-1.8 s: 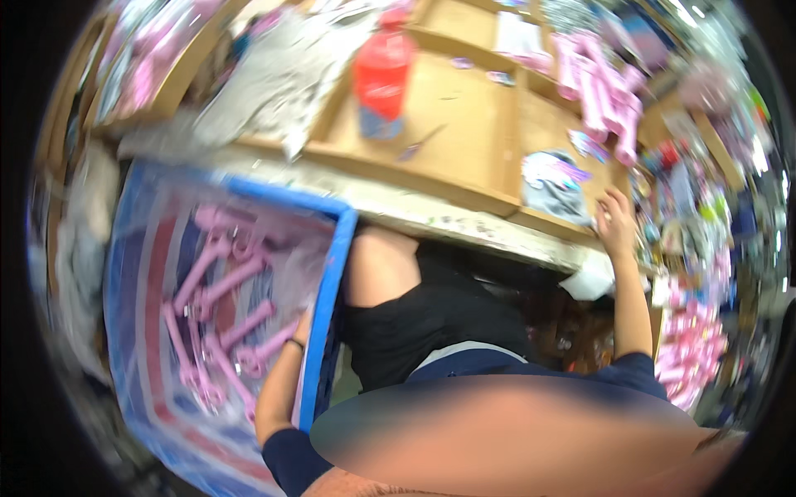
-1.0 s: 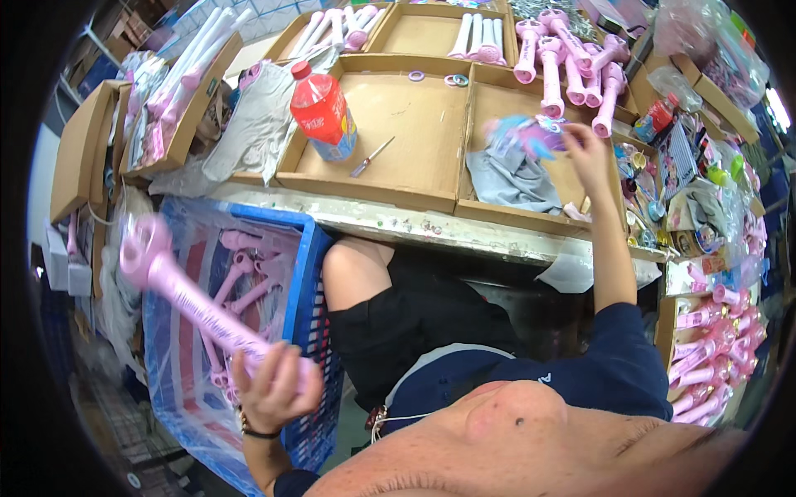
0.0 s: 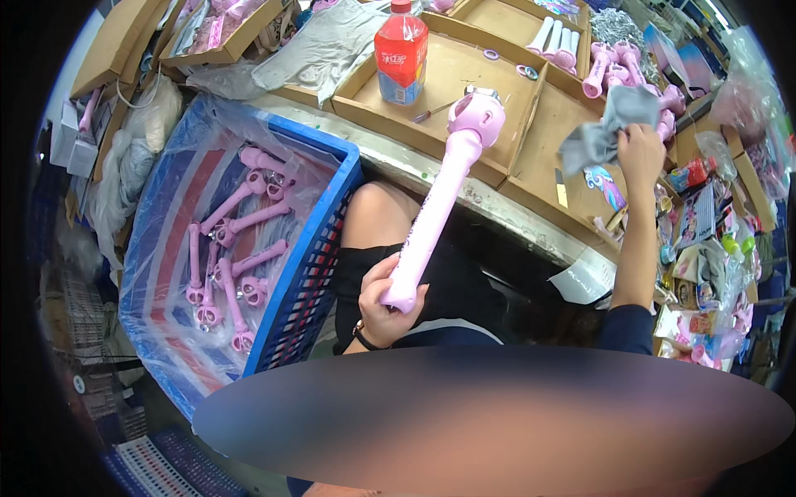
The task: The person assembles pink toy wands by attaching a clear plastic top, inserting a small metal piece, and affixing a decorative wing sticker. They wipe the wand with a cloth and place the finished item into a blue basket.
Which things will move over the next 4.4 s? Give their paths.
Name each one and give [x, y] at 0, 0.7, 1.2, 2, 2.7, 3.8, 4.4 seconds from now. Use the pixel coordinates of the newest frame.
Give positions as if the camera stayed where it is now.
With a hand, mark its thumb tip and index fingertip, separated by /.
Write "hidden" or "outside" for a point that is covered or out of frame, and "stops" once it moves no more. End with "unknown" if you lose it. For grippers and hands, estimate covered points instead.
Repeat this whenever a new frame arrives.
pink toy wand with silver crown: [442, 196] [440, 197] [451, 202] [447, 202] [452, 202] [454, 204] [377, 209]
grey wiping cloth: [607, 129] [478, 181] [502, 184] [493, 189] [465, 158] [433, 190] [402, 315]
left hand: [427, 289]/[392, 279] [430, 303]/[398, 263] [428, 301]/[408, 274] [419, 299]/[400, 268] [435, 311]/[417, 263] [432, 311]/[409, 268] [303, 229]/[345, 191]
right hand: [621, 129]/[629, 130] [471, 194]/[477, 182] [503, 177]/[488, 173] [492, 205]/[498, 205] [506, 180]/[505, 172] [451, 175]/[438, 174] [406, 315]/[391, 286]

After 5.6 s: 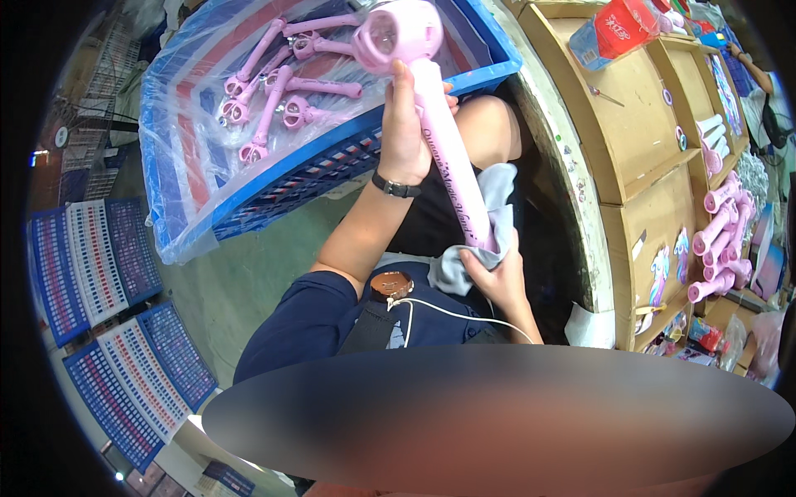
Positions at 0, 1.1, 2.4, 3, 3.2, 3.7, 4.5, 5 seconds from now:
pink toy wand with silver crown: [435, 124] [421, 121] [395, 117] [460, 219] [461, 218] [469, 221] [474, 218] [483, 216]
grey wiping cloth: [483, 236] [486, 232] [524, 219] [549, 162] [575, 153] [580, 193] [586, 188] [594, 189]
left hand: [383, 64]/[432, 70] [339, 76]/[407, 64] [331, 56]/[417, 30] [496, 152]/[523, 194] [494, 154]/[517, 200] [493, 159]/[529, 217] [501, 150]/[532, 200] [505, 162]/[520, 206]
right hand: [465, 256]/[488, 221] [467, 260]/[487, 220] [536, 235]/[531, 215] [520, 187]/[537, 164] [546, 180]/[558, 159] [578, 225]/[581, 188] [577, 204]/[579, 186] [552, 201]/[575, 183]

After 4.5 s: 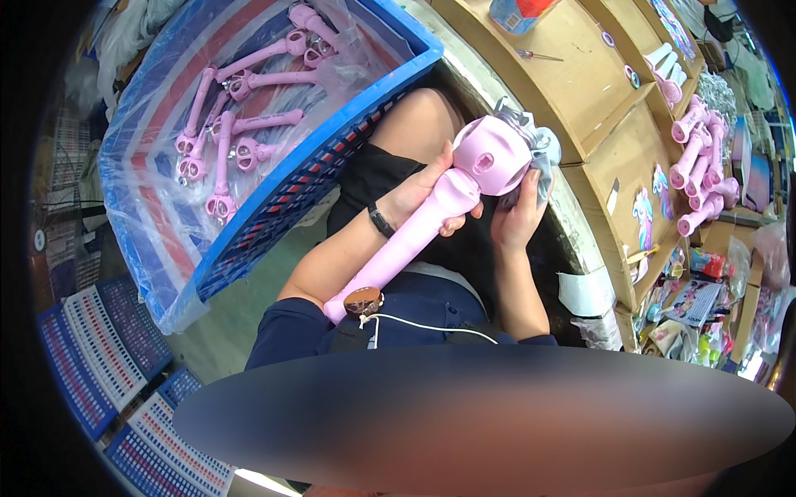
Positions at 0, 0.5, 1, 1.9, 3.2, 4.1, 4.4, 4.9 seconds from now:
pink toy wand with silver crown: [433, 216] [441, 211] [444, 214] [429, 219] [444, 217] [457, 215] [458, 227] [465, 208]
grey wiping cloth: [541, 155] [549, 155] [526, 138] [481, 151] [486, 140] [495, 214] [492, 127] [477, 125]
left hand: [442, 142]/[487, 182] [449, 152]/[477, 191] [455, 167]/[470, 193] [413, 156]/[460, 171] [442, 178]/[466, 191] [457, 196]/[471, 174] [458, 201]/[486, 205] [478, 239]/[461, 149]
right hand: [535, 174]/[533, 155] [507, 179]/[528, 153] [501, 176]/[508, 157] [456, 189]/[464, 179] [501, 178]/[507, 159] [528, 189]/[508, 161] [529, 162]/[491, 148] [508, 172]/[480, 156]

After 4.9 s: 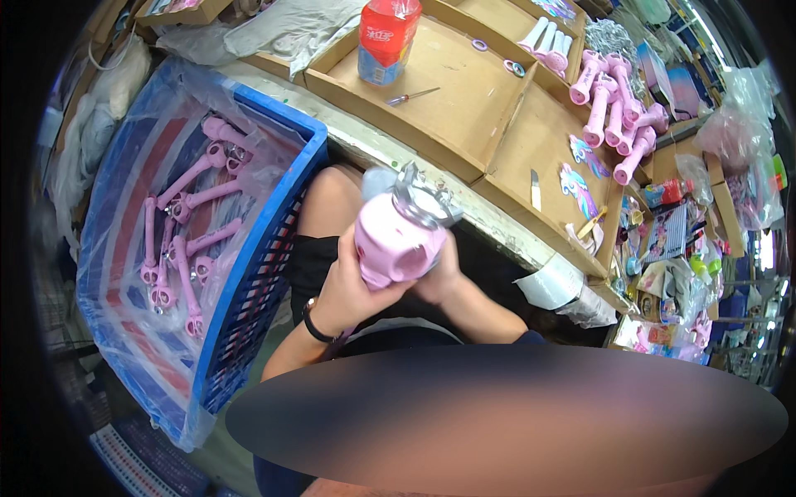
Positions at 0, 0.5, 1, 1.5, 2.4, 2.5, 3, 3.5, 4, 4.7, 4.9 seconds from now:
pink toy wand with silver crown: [387, 263] [373, 244] [352, 253] [328, 256] [362, 241] [367, 224] [426, 211] [421, 215] [419, 216] [431, 214] [433, 215]
grey wiping cloth: [378, 184] [426, 247] [404, 258] [395, 256] [510, 124] [503, 128] stops
small knife: [535, 190] [535, 190] [535, 190] [535, 190] [535, 190] [535, 190] [556, 176] [498, 178] [488, 183] [497, 189] [499, 185]
left hand: [411, 285]/[363, 214] [406, 250]/[341, 191] [350, 227]/[346, 188] [295, 208]/[350, 204] [343, 236]/[379, 200] [347, 218]/[384, 181] [433, 196]/[423, 159] [427, 215]/[414, 177] [425, 214]/[412, 176] [448, 217]/[421, 169] [451, 220]/[420, 167]
right hand: [421, 214]/[391, 210] [442, 216]/[416, 208] [410, 233]/[390, 232] [408, 240]/[389, 241] [527, 134]/[528, 122] [533, 157]/[541, 149] [548, 185]/[548, 178] [488, 186]/[495, 184] [486, 188]/[493, 187] [497, 193]/[505, 189] [499, 188]/[508, 186]

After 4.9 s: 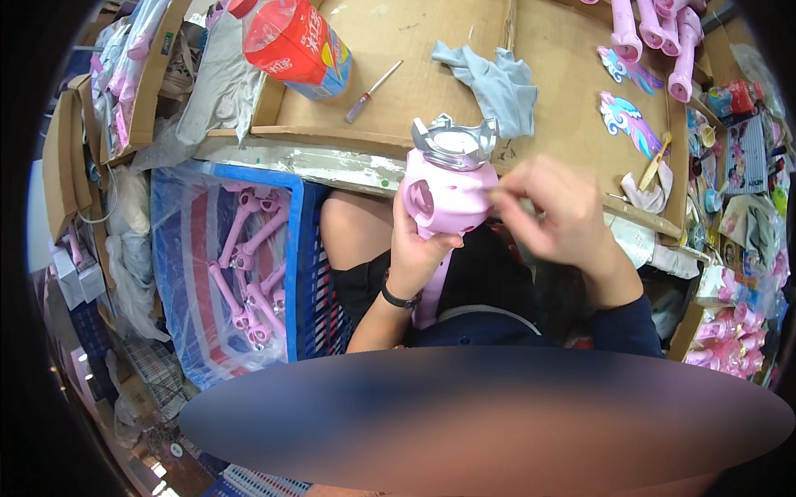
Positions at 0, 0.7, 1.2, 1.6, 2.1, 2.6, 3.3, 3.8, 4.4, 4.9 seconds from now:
pink toy wand with silver crown: [440, 236] [439, 236] [439, 235] [438, 235] [436, 232] [418, 228] [414, 234] [418, 235] stops
small knife: [500, 193] [503, 194] [491, 205] [506, 178] [503, 188] [521, 171] [483, 161] [499, 162] [510, 151] [517, 147]
left hand: [456, 246]/[415, 172] [451, 247]/[416, 174] [450, 246]/[418, 174] [449, 244]/[420, 175] [439, 242]/[411, 175] [408, 193]/[428, 163] [394, 166]/[447, 177] [407, 170]/[444, 172] [410, 173]/[444, 174] [415, 177]/[442, 170]
right hand: [502, 194]/[513, 190] [498, 200]/[509, 195] [498, 198]/[509, 193] [512, 184]/[521, 181] [505, 185]/[513, 182] [513, 176]/[522, 167] [475, 169]/[476, 159] [486, 161]/[490, 156] [498, 156]/[504, 147] [500, 153]/[508, 143]

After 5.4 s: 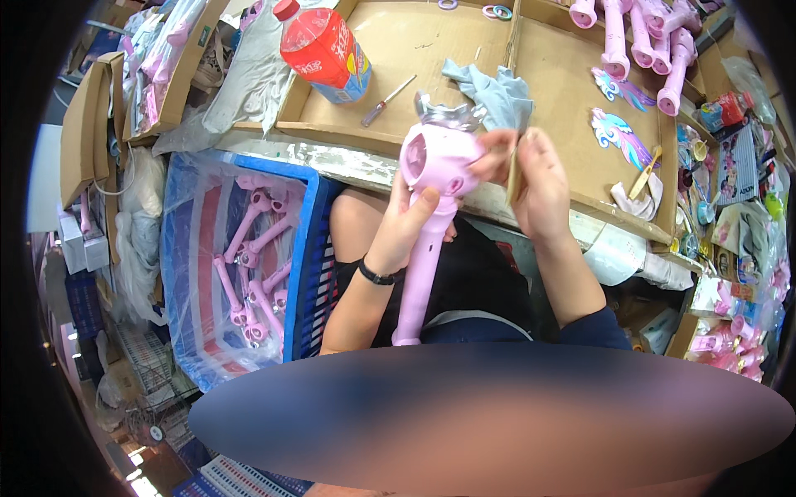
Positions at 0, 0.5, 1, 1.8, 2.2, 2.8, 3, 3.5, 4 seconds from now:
pink toy wand with silver crown: [432, 224] [395, 254] [383, 274] [393, 248] [403, 244] [388, 226] [388, 228] [376, 243] [346, 259]
grey wiping cloth: [495, 94] [495, 94] [495, 94] [495, 94] [495, 94] [495, 94] [495, 94] [495, 94] [477, 90]
small knife: [512, 174] [564, 126] [590, 181] stops
left hand: [430, 190]/[429, 161] [377, 254]/[398, 195] [356, 269]/[390, 204] [366, 271]/[386, 210] [408, 265]/[380, 210] [391, 245]/[365, 205] [389, 246]/[364, 206] [387, 260]/[372, 208] [360, 268]/[346, 220]
right hand: [537, 136]/[507, 140] [558, 133]/[555, 132] [405, 277]/[398, 239] [447, 311]/[435, 304] [468, 286]/[439, 304] [412, 291]/[420, 247] [413, 290]/[420, 247] [400, 303]/[406, 257] [493, 101]/[500, 83]

